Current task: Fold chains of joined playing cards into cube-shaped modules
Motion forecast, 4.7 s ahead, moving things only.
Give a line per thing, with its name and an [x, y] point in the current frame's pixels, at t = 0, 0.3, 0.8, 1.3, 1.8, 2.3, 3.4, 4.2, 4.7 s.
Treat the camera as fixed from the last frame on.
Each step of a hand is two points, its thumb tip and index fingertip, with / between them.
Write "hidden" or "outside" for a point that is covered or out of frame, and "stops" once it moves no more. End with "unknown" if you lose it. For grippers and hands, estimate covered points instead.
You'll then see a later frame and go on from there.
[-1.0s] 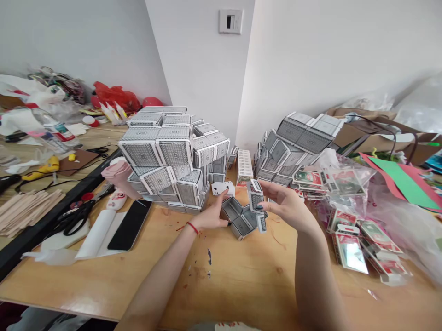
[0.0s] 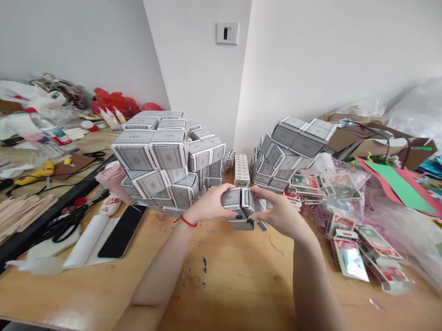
chain of joined playing cards: [236, 206] [231, 202] [227, 201] [228, 201] [228, 205] [228, 205] [234, 210] [233, 216] [235, 211]
small folded playing card piece: [248, 201] [248, 204] [247, 205] [247, 201] [247, 197] [248, 197] [243, 202] [246, 200] [252, 193]
left hand: [237, 217]/[239, 192] [233, 216]/[236, 190] [231, 217]/[233, 189] [233, 219]/[234, 189] [232, 218]/[233, 189] [233, 218]/[234, 190] [235, 223]/[236, 195] [224, 214]/[222, 218] [222, 210]/[217, 220]
right hand: [250, 217]/[247, 191] [249, 220]/[246, 192] [247, 222]/[243, 194] [243, 216]/[244, 190] [243, 211]/[247, 186] [244, 211]/[247, 187] [239, 216]/[237, 192] [236, 205]/[238, 186] [250, 218]/[250, 212]

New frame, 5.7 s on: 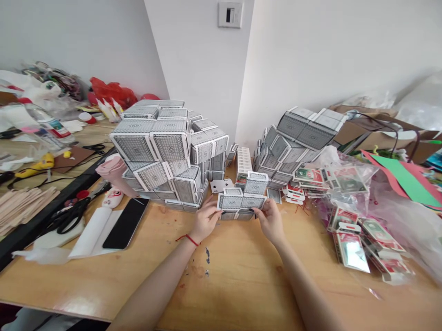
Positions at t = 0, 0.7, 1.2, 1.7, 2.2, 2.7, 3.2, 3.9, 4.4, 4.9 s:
left hand: [222, 211]/[224, 215] [223, 210]/[223, 217] [221, 211]/[222, 213] [223, 213]/[223, 214] [223, 207]/[220, 212] [227, 207]/[226, 203] stops
right hand: [254, 207]/[259, 205] [256, 207]/[261, 206] [256, 207]/[260, 204] [256, 207]/[259, 204] [255, 208]/[258, 206] [254, 208]/[257, 205] [255, 208]/[256, 204] [253, 208]/[255, 205] [251, 208]/[253, 206] [252, 208]/[257, 214]

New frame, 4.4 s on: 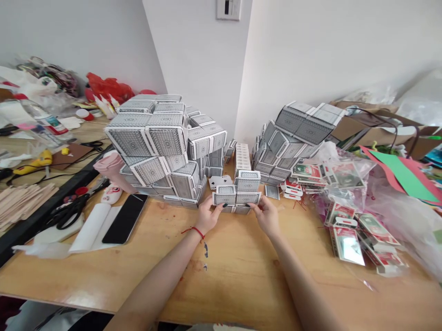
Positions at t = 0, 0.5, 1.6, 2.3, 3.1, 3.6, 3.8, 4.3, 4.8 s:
left hand: [223, 204]/[225, 198] [223, 204]/[224, 197] [223, 202]/[222, 192] [224, 202]/[224, 194] [223, 202]/[224, 196] [221, 203]/[224, 197] [221, 208]/[224, 198] [223, 208]/[225, 200] [226, 214]/[227, 207]
right hand: [249, 204]/[251, 202] [250, 204]/[255, 210] [248, 206]/[250, 211] [247, 209]/[248, 214] [247, 208]/[248, 214] [248, 209]/[248, 214] [248, 210]/[250, 215] [250, 208]/[250, 213] [252, 207]/[252, 211]

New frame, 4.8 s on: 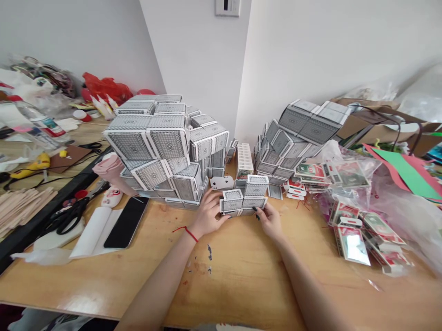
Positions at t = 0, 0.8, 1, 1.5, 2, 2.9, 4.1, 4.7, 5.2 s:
small folded playing card piece: [257, 186] [251, 181] [252, 181] [253, 181] [252, 181] [248, 182] [258, 187] [258, 190] [256, 191]
right hand: [255, 208]/[256, 211] [257, 209]/[264, 204] [238, 223]/[233, 222] [234, 220]/[225, 218] [233, 220]/[226, 218] [247, 213]/[252, 212] [253, 209]/[257, 207] [254, 208]/[261, 212] [253, 208]/[259, 211]

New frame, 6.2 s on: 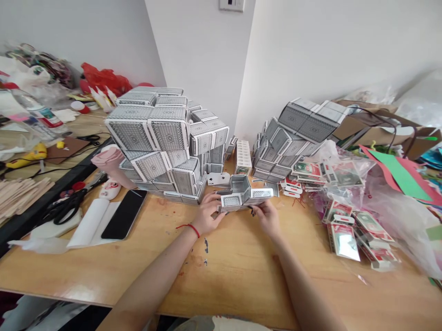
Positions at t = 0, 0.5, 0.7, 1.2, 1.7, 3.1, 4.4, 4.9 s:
chain of joined playing cards: [241, 196] [251, 214] [247, 203] [249, 208] [245, 207] [243, 189] stops
small folded playing card piece: [262, 192] [273, 256] [266, 239] [258, 244] [247, 242] [266, 209] stops
left hand: [227, 212]/[227, 210] [230, 224]/[237, 223] [229, 216]/[235, 213] [227, 216]/[233, 193] [232, 200]/[231, 191] [230, 198]/[221, 187] unknown

